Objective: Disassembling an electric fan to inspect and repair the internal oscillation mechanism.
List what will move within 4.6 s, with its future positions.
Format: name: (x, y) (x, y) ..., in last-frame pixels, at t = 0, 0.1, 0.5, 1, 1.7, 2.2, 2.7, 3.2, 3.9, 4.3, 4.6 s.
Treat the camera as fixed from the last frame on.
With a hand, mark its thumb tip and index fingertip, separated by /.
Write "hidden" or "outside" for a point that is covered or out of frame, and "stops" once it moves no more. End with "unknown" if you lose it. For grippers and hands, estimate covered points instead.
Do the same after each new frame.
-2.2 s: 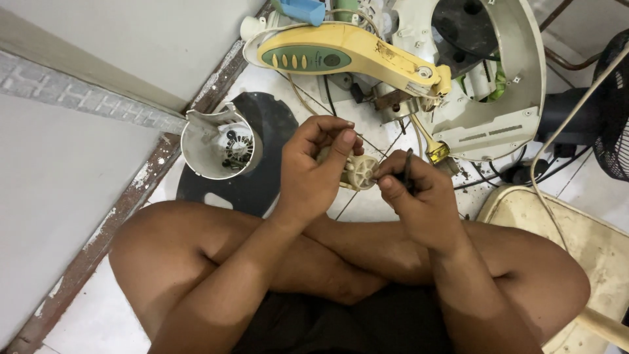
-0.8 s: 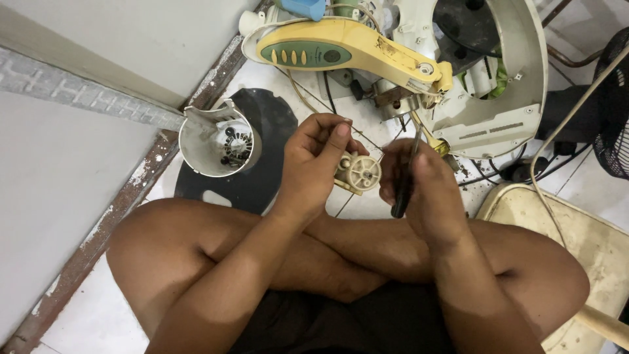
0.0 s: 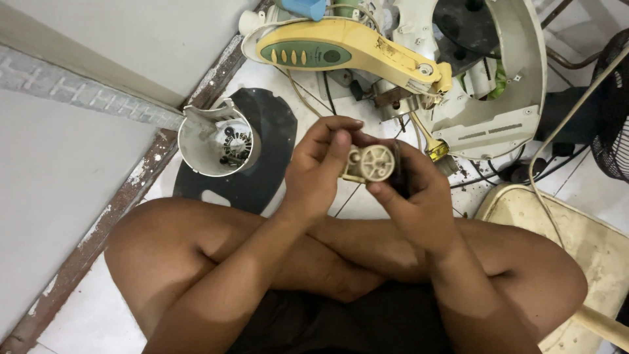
cream plastic oscillation gearbox: (370, 163) (373, 157) (360, 168) (354, 160) (353, 144) (359, 152) (361, 161) (350, 144) (351, 139) stops
black-handled screwdriver: (398, 167) (407, 168) (419, 155) (436, 182) (421, 178) (418, 180) (413, 189) (494, 130) hidden hidden hidden
left hand: (354, 138)/(361, 124) (389, 179)/(382, 124) (386, 188)/(388, 150) (380, 180)/(376, 144) (373, 152)/(373, 119) (374, 156)/(379, 131) (369, 167)/(382, 141) (366, 150)/(371, 122) (368, 146)/(371, 118) stops
right hand: (367, 185)/(382, 143) (379, 181)/(390, 141) (423, 175)/(410, 134) (431, 199)/(442, 135) (416, 182)/(415, 168) (412, 185)/(411, 173) (406, 192)/(405, 180) (501, 137)/(495, 138) (423, 176)/(433, 171) (417, 175)/(424, 168) (419, 170)/(424, 167)

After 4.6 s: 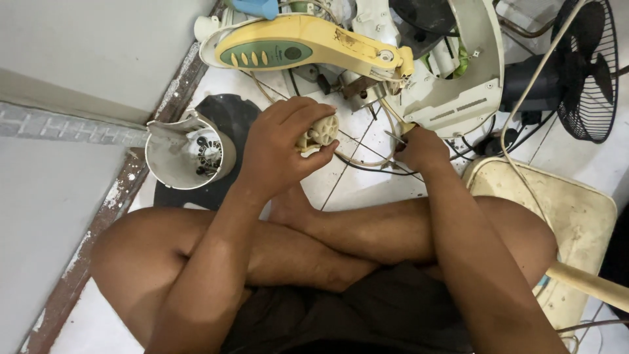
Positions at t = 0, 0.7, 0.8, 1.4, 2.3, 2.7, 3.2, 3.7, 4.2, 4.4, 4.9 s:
cream plastic oscillation gearbox: (318, 134) (330, 136) (330, 137) (327, 135) (324, 136) (308, 125) (318, 132) (319, 134) (320, 147) stops
black-handled screwdriver: hidden (385, 138) (384, 137) (375, 145) (367, 120) (378, 132) (387, 143) (381, 143) (384, 148) (385, 153) (381, 153)
left hand: (336, 140)/(334, 108) (352, 149)/(346, 109) (354, 149)/(346, 106) (346, 145)/(338, 106) (341, 137)/(339, 119) (330, 126)/(324, 109) (338, 136)/(332, 122) (339, 136)/(333, 121) (332, 155)/(337, 136) (331, 161)/(339, 131) (328, 161)/(329, 132)
right hand: (399, 155)/(403, 150) (350, 130)/(358, 126) (353, 125)/(357, 123) (345, 127)/(346, 125) (360, 135)/(362, 107) (381, 141)/(372, 122) (384, 150)/(380, 137) (380, 149)/(373, 138) (382, 156)/(383, 138) (385, 162)/(389, 143) (394, 162)/(392, 150)

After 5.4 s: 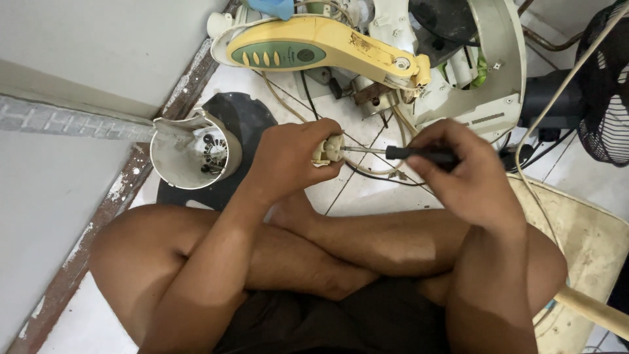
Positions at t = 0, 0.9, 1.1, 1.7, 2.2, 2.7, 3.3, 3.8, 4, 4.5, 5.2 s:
cream plastic oscillation gearbox: (328, 149) (326, 146) (327, 143) (322, 144) (320, 155) (321, 162) (320, 160) (320, 165) (321, 161) (313, 164) (317, 158)
black-handled screwdriver: (393, 152) (389, 149) (387, 144) (383, 149) (379, 162) (378, 168) (376, 170) (377, 172) (373, 172) (368, 171) (373, 168)
left hand: (338, 164)/(336, 137) (333, 153)/(330, 132) (334, 150)/(331, 126) (328, 153)/(329, 130) (325, 166)/(327, 141) (325, 178)/(324, 148) (321, 177)/(323, 147) (323, 179)/(325, 149) (321, 176)/(321, 146) (314, 180)/(314, 150) (318, 173)/(316, 144)
right hand: (410, 160)/(416, 151) (405, 148)/(404, 154) (407, 149)/(407, 148) (390, 163)/(388, 142) (391, 163)/(390, 172) (388, 165)/(381, 167) (384, 163)/(378, 181) (379, 170)/(374, 167) (377, 174)/(371, 172) (371, 180)/(366, 169) (377, 169)/(371, 167)

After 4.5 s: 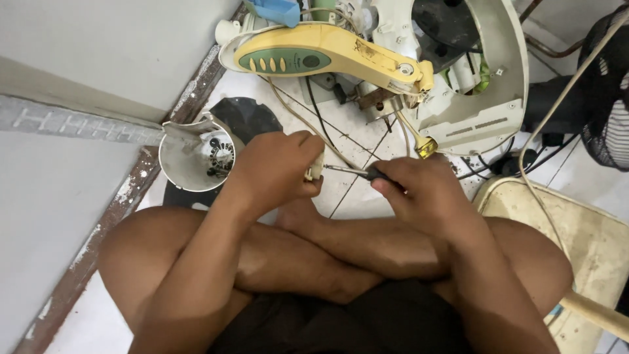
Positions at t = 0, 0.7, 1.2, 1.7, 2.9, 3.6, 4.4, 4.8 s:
cream plastic oscillation gearbox: (316, 167) (320, 161) hidden hidden hidden hidden (340, 148) (338, 149)
black-handled screwdriver: (371, 174) (375, 171) (382, 163) (390, 164) (408, 172) (408, 163) (379, 162) (384, 161)
left hand: (317, 183)/(317, 153) (321, 176)/(319, 148) (342, 161)/(349, 138) (343, 156)/(357, 136) (364, 148)/(374, 139) (367, 147)/(376, 136) (338, 165)/(341, 135) (341, 164)/(346, 139)
right hand: (374, 182)/(368, 171) (379, 171)/(373, 170) (380, 166)/(379, 161) (387, 168)/(387, 161) (410, 169)/(408, 169) (410, 164)/(410, 167) (374, 172)/(375, 157) (384, 163)/(377, 156)

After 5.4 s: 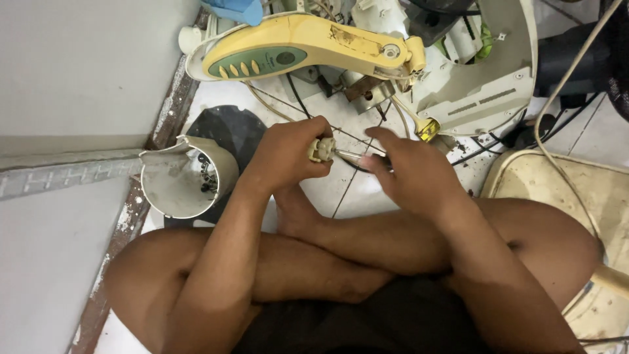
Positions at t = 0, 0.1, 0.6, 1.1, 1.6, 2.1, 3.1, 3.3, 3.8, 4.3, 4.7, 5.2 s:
cream plastic oscillation gearbox: (322, 149) (322, 150) (321, 149) (320, 148) (318, 144) (315, 138) (313, 137) (313, 135) (306, 135) (309, 136) (305, 134) (308, 141)
black-handled screwdriver: (371, 159) (369, 158) (371, 156) (369, 156) (373, 154) (377, 144) (377, 128) (376, 128) (370, 122) (370, 120) (368, 124) (368, 141)
left hand: (329, 168)/(327, 138) (330, 168)/(328, 138) (330, 167)/(326, 137) (331, 168)/(327, 137) (329, 163)/(324, 133) (330, 150)/(325, 121) (332, 146)/(318, 120) (331, 142)/(315, 117) (323, 142)/(310, 117) (326, 145)/(312, 119) (323, 143)/(309, 117) (322, 148)/(313, 122)
right hand: (364, 163)/(362, 140) (371, 153)/(368, 145) (374, 150)/(367, 137) (373, 157)/(365, 140) (377, 167)/(367, 140) (390, 160)/(392, 134) (419, 97)/(399, 127) (410, 118)/(399, 111) (407, 123)/(403, 118) (407, 114)/(398, 106) (408, 103)/(392, 117) (384, 132)/(378, 138)

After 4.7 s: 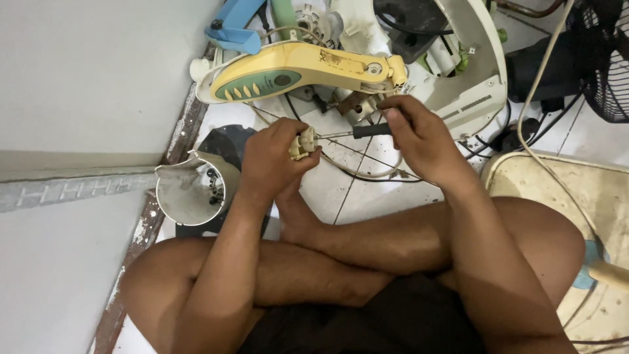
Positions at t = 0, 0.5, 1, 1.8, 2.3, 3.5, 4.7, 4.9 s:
cream plastic oscillation gearbox: (303, 144) (306, 150) (291, 119) (324, 152) (327, 152) (337, 129) (326, 122) (327, 123)
black-handled screwdriver: (359, 132) (361, 148) (369, 137) (357, 146) (342, 151) (375, 111) (359, 149) (358, 143)
left hand: (320, 151)/(306, 128) (319, 156)/(310, 133) (306, 127)/(288, 92) (340, 156)/(319, 132) (335, 153)/(321, 139) (321, 140)/(307, 101) (332, 149)/(305, 104) (333, 149)/(300, 102)
right hand: (392, 111)/(380, 124) (374, 138)/(370, 145) (368, 150)/(366, 136) (326, 165)/(334, 138) (317, 164)/(333, 131) (358, 129)/(361, 109) (344, 142)/(341, 153) (337, 144)/(338, 154)

